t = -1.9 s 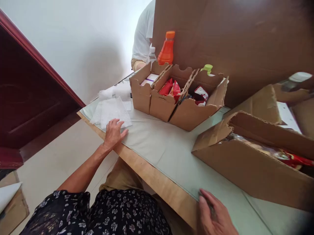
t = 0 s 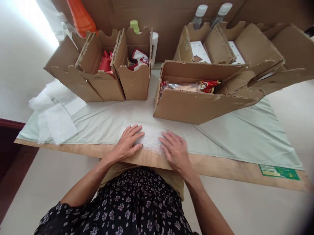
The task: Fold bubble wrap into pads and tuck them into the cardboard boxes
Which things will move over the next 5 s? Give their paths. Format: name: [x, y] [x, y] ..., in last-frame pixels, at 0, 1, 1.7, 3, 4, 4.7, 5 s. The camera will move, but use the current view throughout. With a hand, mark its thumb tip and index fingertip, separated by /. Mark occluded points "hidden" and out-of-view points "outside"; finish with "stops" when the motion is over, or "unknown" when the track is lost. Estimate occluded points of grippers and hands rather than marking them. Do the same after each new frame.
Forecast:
cardboard box with clear and red cracker pack: [201, 95] [201, 95] [201, 95] [201, 95] [201, 95] [202, 92] [205, 84]
bubble wrap sheet: [150, 138] [141, 139] [140, 136] [141, 135] [166, 151] [202, 119] [215, 108]
left hand: [140, 142]/[145, 135] [124, 134]/[133, 125] [129, 149]/[132, 143] [133, 142]/[136, 138] [160, 152]/[164, 151] [177, 110]/[184, 111] [174, 107]/[184, 96]
right hand: [161, 144]/[157, 138] [144, 159]/[138, 157] [151, 149]/[149, 139] [148, 144]/[146, 138] [170, 153]/[167, 141] unknown

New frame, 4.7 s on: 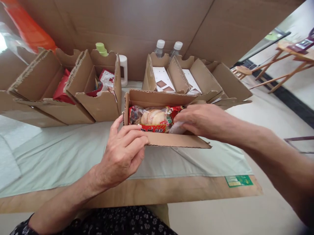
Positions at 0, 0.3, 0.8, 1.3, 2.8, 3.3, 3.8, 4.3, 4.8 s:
cardboard box with clear and red cracker pack: [164, 121] [162, 119] [164, 128] [194, 163] [146, 133] [148, 132] [136, 100] [133, 81] [133, 81]
bubble wrap sheet: [170, 143] [181, 129] [181, 129] [181, 129] [181, 129] hidden hidden hidden hidden
left hand: [141, 143]/[148, 145] [138, 141]/[143, 132] [140, 151]/[128, 120] [127, 191]/[104, 141] [123, 153]/[115, 132] [135, 166]/[127, 144] [121, 129]/[119, 119] [133, 125]/[131, 112] [116, 168]/[121, 154]

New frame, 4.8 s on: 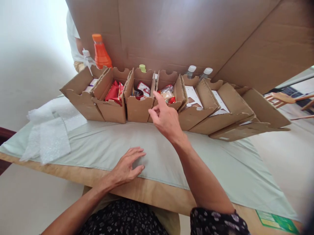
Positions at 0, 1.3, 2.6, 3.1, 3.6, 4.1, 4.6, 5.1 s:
cardboard box with maroon and white pouch: [140, 96] [173, 143] [191, 128] stops
bubble wrap sheet: [74, 120] [74, 120] [74, 120] [69, 116] [83, 138] [148, 192] [148, 165] [156, 169]
bubble wrap sheet: [54, 140] [54, 140] [45, 137] [56, 145] stops
left hand: [141, 165]/[146, 155] [146, 154]/[140, 133] [58, 153]/[64, 151] [57, 113]/[56, 113] [61, 159]/[68, 152] [125, 201]/[126, 201] [133, 177]/[138, 166] [136, 177]/[141, 165]
right hand: [153, 111]/[152, 97] [189, 168]/[189, 161] unknown

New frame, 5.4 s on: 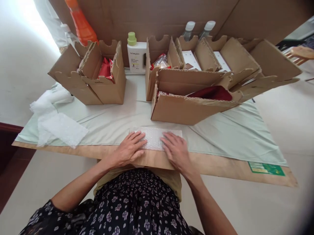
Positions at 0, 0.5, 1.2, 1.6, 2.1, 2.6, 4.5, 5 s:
bubble wrap sheet: [155, 139] [158, 141] [139, 144] [138, 135] [136, 138] [138, 136] hidden [191, 110]
left hand: [143, 150]/[147, 141] [137, 137]/[139, 135] [121, 167]/[137, 152] [129, 144]/[129, 131] [128, 148]/[131, 144] [124, 144]/[122, 136] [162, 112]/[168, 113] [160, 114]/[154, 89]
right hand: [163, 143]/[159, 139] [176, 138]/[177, 140] [147, 161]/[144, 158] [150, 152]/[146, 141] [142, 145]/[138, 141] [142, 142]/[138, 138] unknown

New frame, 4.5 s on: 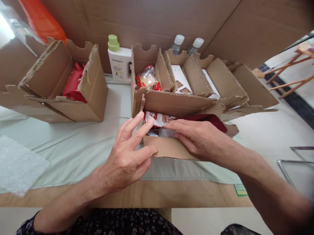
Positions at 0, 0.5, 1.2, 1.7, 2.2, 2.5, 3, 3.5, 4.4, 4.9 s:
cardboard box with maroon and white pouch: [179, 127] [180, 123] [197, 143] [208, 164] [134, 159] [75, 155] [79, 140] [110, 92] [91, 81] [91, 81]
cardboard box with red snack bag: [71, 85] [71, 85] [71, 85] [71, 85] [71, 85] [71, 85] [71, 85] [71, 85] [68, 92] [119, 170]
left hand: [147, 149]/[155, 152] [145, 146]/[136, 117] [134, 182]/[119, 142] [140, 193]/[125, 149] [109, 199]/[87, 167] [92, 210]/[64, 186] [118, 199]/[97, 174] [137, 132]/[122, 109] [72, 177]/[58, 167] [72, 196]/[29, 180]

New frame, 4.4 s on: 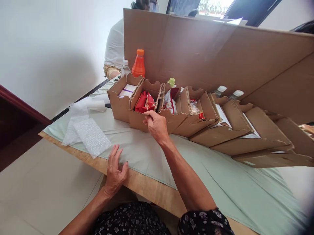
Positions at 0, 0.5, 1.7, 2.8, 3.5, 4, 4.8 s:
cardboard box with red snack bag: [145, 106] [171, 164] [190, 134] [187, 137] stops
bubble wrap sheet: [92, 137] [92, 137] [92, 137] [161, 176] [160, 181] stops
left hand: [126, 161]/[123, 149] [133, 171]/[119, 148] [140, 146]/[139, 133] [148, 202]/[157, 199] [134, 163]/[149, 162] [154, 187]/[158, 171] [155, 187]/[161, 176]
right hand: [146, 116]/[140, 115] [228, 198]/[234, 177] [191, 166]/[194, 158] [169, 203]/[158, 197] [174, 195]/[167, 187] [179, 194]/[179, 179] [171, 191]/[168, 181]

